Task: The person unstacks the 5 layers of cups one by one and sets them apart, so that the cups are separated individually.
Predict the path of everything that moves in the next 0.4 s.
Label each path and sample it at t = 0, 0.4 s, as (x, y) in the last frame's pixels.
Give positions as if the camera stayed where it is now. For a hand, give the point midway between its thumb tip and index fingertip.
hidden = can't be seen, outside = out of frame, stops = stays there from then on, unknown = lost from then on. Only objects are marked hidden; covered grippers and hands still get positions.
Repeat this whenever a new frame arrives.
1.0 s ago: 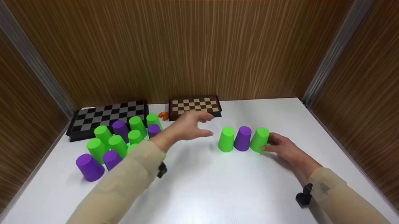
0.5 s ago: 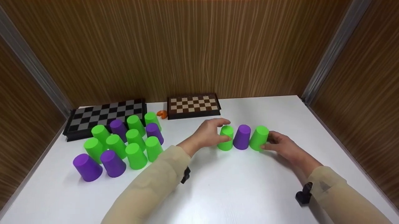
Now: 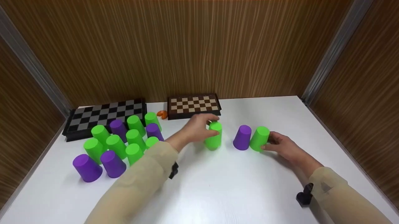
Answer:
green plastic cup: (214, 136) (189, 121)
left hand: (222, 124) (198, 111)

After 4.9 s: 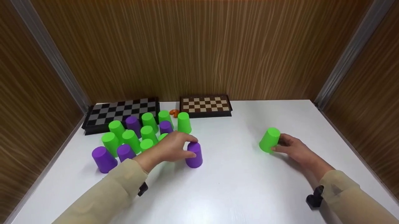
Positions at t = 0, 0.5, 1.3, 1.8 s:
green plastic cup: (269, 140) (268, 137) (209, 130) (198, 132)
right hand: (274, 141) (273, 137) (215, 129) (205, 132)

